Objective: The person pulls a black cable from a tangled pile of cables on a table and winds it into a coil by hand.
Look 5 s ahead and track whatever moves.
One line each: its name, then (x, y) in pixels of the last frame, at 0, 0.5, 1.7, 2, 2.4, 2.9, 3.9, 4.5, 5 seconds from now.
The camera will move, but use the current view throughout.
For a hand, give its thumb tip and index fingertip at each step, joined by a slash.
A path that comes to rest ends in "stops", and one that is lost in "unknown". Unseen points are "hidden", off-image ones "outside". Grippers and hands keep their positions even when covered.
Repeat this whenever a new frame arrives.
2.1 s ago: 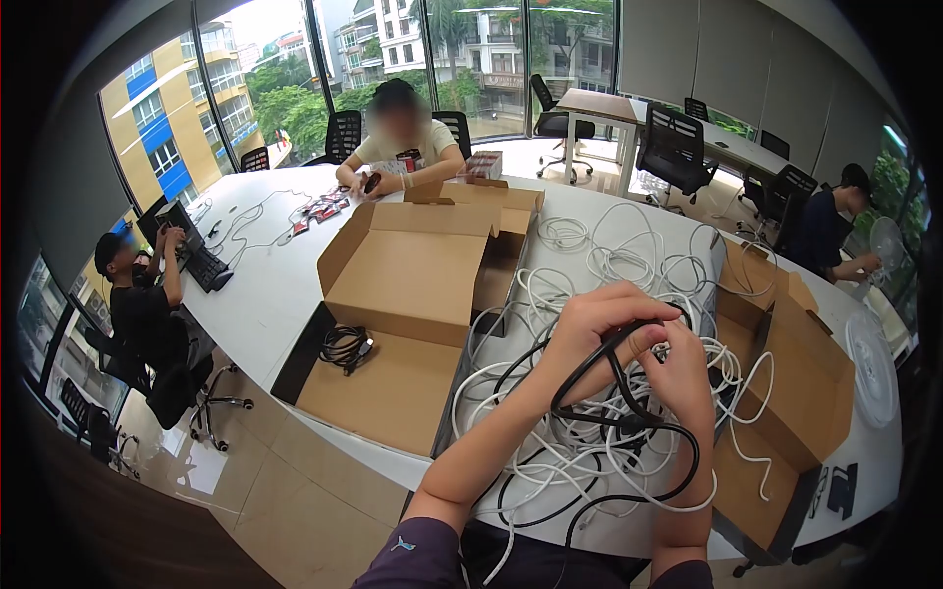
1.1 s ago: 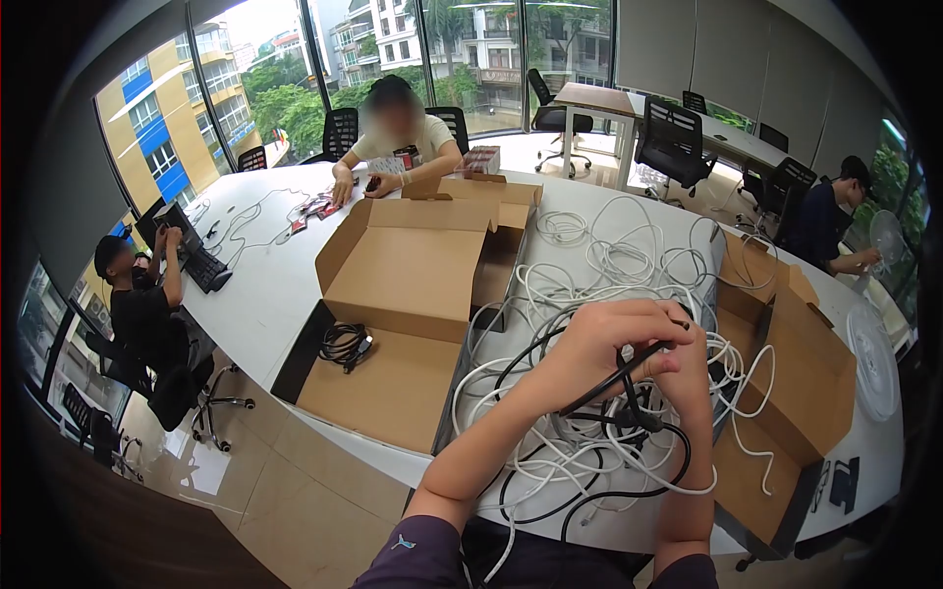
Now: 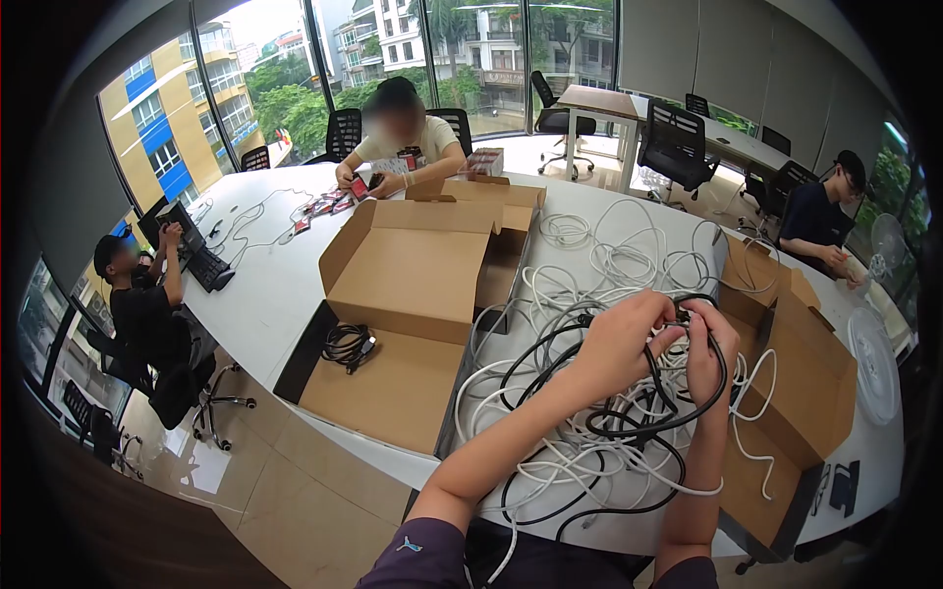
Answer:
black power cable: (659, 392) (663, 395) (504, 341) (499, 344) (562, 353) (628, 376) (631, 399) (623, 402) (623, 413)
left hand: (678, 336)/(668, 317) (670, 334)/(673, 298) (527, 231)/(564, 226) (530, 232)/(564, 230) (594, 255)/(604, 245) (639, 286)/(643, 259) (665, 358)/(682, 284) (668, 352)/(673, 263) (669, 364)/(689, 298)
right hand: (697, 315)/(689, 306) (695, 332)/(687, 311) (641, 397)/(634, 356) (641, 403)/(625, 369) (662, 371)/(656, 330) (692, 340)/(686, 306) (682, 346)/(682, 308) (676, 346)/(682, 314) (669, 358)/(679, 327)

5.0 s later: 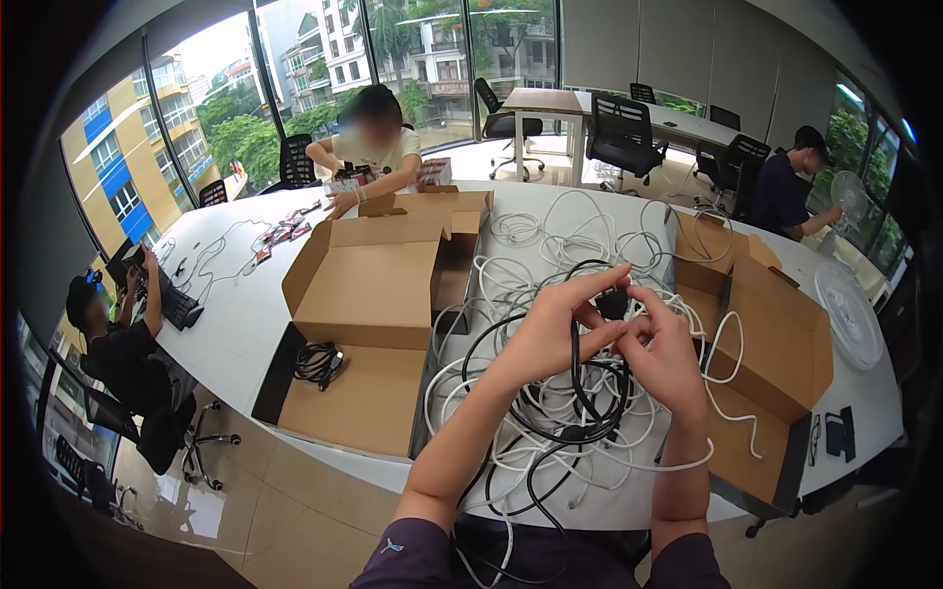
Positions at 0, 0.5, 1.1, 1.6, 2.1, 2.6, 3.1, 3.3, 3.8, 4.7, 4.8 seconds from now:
black power cable: (581, 386) (583, 384) (613, 384) (602, 363) (577, 349) (588, 349) (620, 335) (631, 328) (648, 316) (578, 289) (578, 283)
left hand: (617, 331)/(627, 266) (622, 331)/(629, 273) (551, 340)/(566, 291) (509, 254)/(512, 228) (521, 254)/(522, 237) (612, 322)/(621, 283) (615, 378)/(633, 342) (616, 384)/(637, 311) (657, 404)/(643, 280) (563, 250)/(586, 267) (562, 249)/(584, 263)
right hand: (618, 327)/(624, 297) (621, 333)/(629, 301) (730, 271)/(744, 248) (678, 290)/(689, 255) (628, 297)/(661, 236) (666, 287)/(657, 273) (725, 276)/(713, 266) (724, 279)/(711, 264) (721, 283)/(711, 270) (609, 321)/(619, 281) (588, 335)/(597, 293)

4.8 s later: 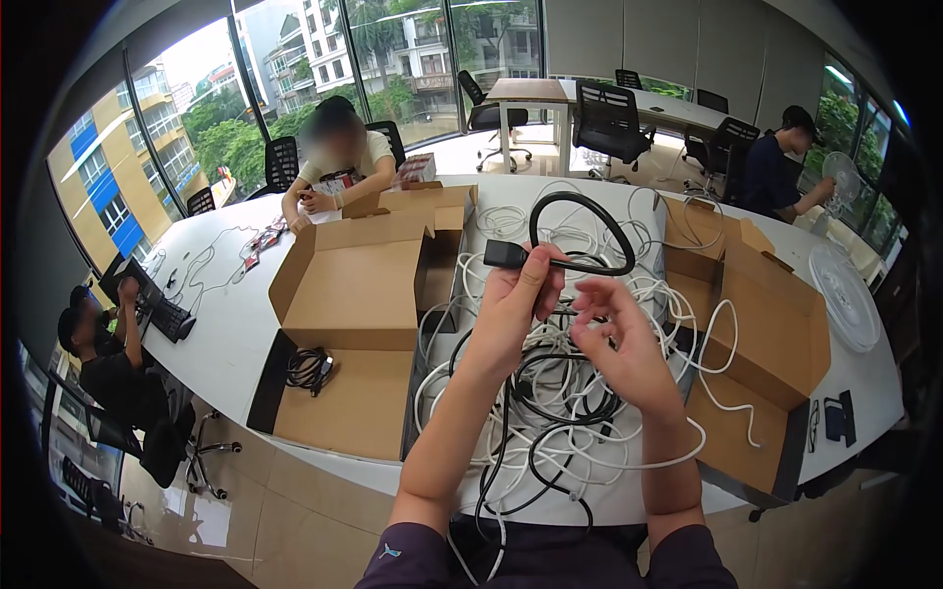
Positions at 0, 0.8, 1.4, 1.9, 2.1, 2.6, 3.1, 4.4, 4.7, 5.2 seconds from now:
black power cable: (557, 283) (517, 312) (549, 317) (618, 344) (646, 355) (639, 323) (566, 325) (490, 301) (567, 316) (610, 318)
left hand: (538, 248)/(564, 261) (450, 230)/(476, 211) (507, 240)/(530, 220) (536, 249)/(587, 261) (548, 263)/(554, 245) (608, 305)/(588, 261) (604, 349)/(607, 266) (481, 254)/(522, 232) (580, 292)/(614, 284) (640, 334)/(656, 341)
right hand: (570, 336)/(579, 291) (531, 397)/(531, 408) (568, 367)/(570, 391) (657, 309)/(640, 335) (727, 296)/(700, 311) (713, 323)/(672, 313) (617, 345)/(597, 333) (584, 382)/(562, 317) (676, 327)/(615, 272) (675, 291)/(693, 238)

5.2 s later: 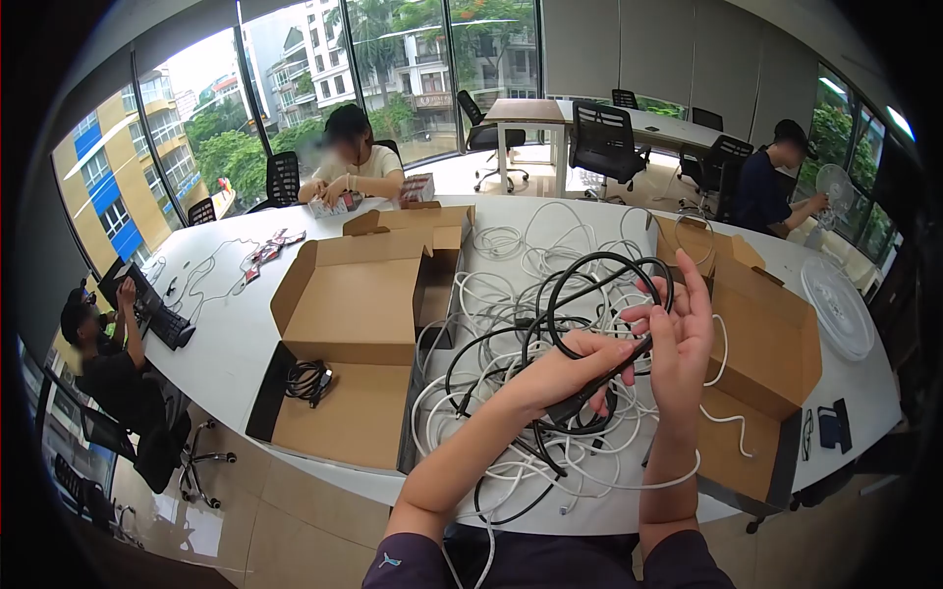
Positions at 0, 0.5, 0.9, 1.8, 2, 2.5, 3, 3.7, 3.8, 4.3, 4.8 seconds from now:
black power cable: (597, 331) (629, 356) (615, 357) (605, 352) (602, 352) (594, 356) (590, 353) (592, 368) (593, 369) (596, 352) (584, 346)
left hand: (625, 346)/(642, 353) (540, 320)/(532, 246) (565, 311)/(601, 289) (583, 305)/(597, 292) (567, 298)/(593, 285) (546, 284)/(590, 276) (544, 293)/(574, 272) (559, 301)/(589, 310) (568, 303)/(589, 313) (603, 318)/(605, 326) (538, 283)/(542, 310)
right hand: (657, 305)/(675, 255) (691, 299)/(685, 258) (675, 308)/(671, 265) (662, 310)/(638, 293) (661, 316)/(643, 288) (647, 327)/(634, 289) (643, 343)/(630, 292) (690, 314)/(627, 289) (684, 312)/(619, 297) (661, 290)/(629, 301) (634, 294)/(632, 268)

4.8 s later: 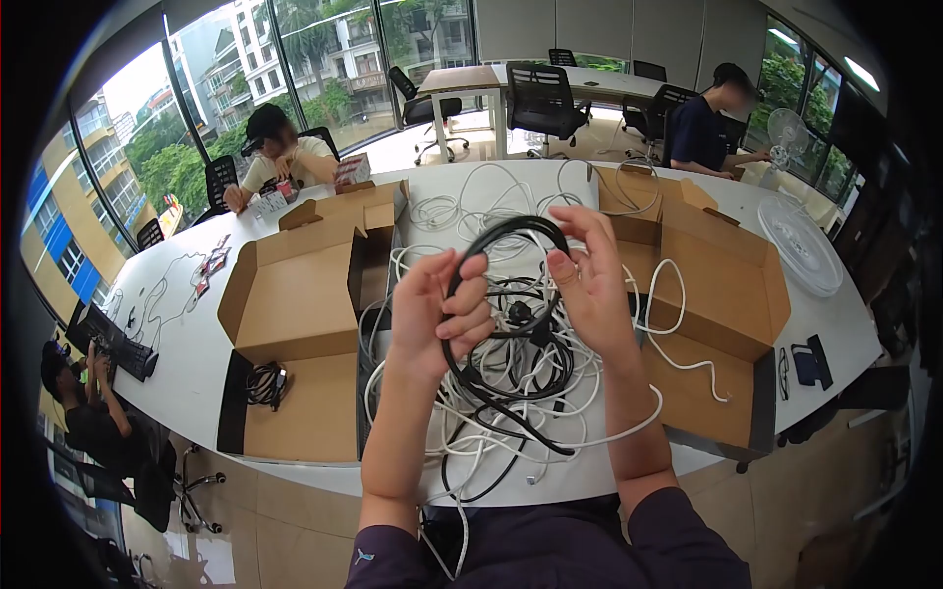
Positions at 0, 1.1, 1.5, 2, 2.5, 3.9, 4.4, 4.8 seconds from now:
black power cable: (508, 309) (479, 308) (499, 299) (521, 299) (516, 296) (507, 288) (542, 298) (547, 308)
left hand: (451, 248)/(457, 276) (427, 272)/(439, 307) (443, 253)/(455, 288) (511, 320)/(543, 249) (508, 312)/(534, 245) (475, 278)/(540, 271) (529, 293)/(562, 288) (533, 308)/(556, 286)
right hand: (556, 246)/(553, 218) (515, 298)/(512, 255) (541, 267)/(525, 268) (565, 255)/(548, 259) (537, 268)/(549, 221) (600, 258)/(577, 241) (641, 259)/(584, 210) (575, 272)/(568, 215)

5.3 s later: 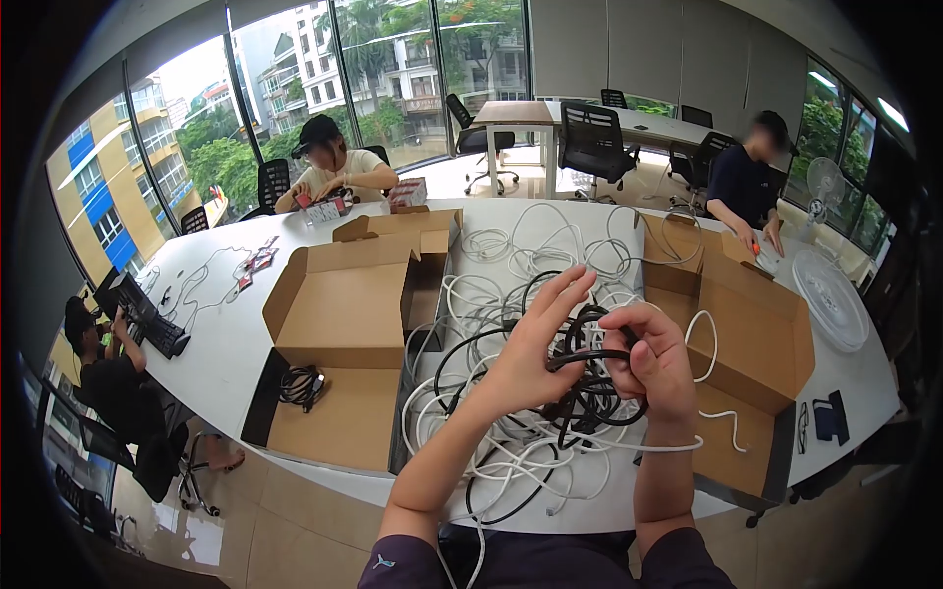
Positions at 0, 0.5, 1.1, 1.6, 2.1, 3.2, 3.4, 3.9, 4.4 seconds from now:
black power cable: (594, 368) (588, 363) (553, 326) (591, 340) (580, 348) (527, 310) (478, 288) (352, 301) (364, 296)
left hand: (574, 356)/(597, 279) (576, 347)/(586, 356) (500, 270)/(514, 297) (553, 323)/(576, 316) (529, 300)/(574, 325) (460, 254)/(483, 289) (395, 250)/(426, 277) (266, 284)/(290, 303) (281, 282)/(301, 307)
right hand: (645, 348)/(602, 320) (615, 333)/(606, 286) (567, 344)/(570, 290) (624, 316)/(611, 286) (606, 320)/(603, 324) (560, 374)/(582, 280) (547, 428)/(559, 324) (587, 399)/(553, 374) (612, 312)/(597, 294)

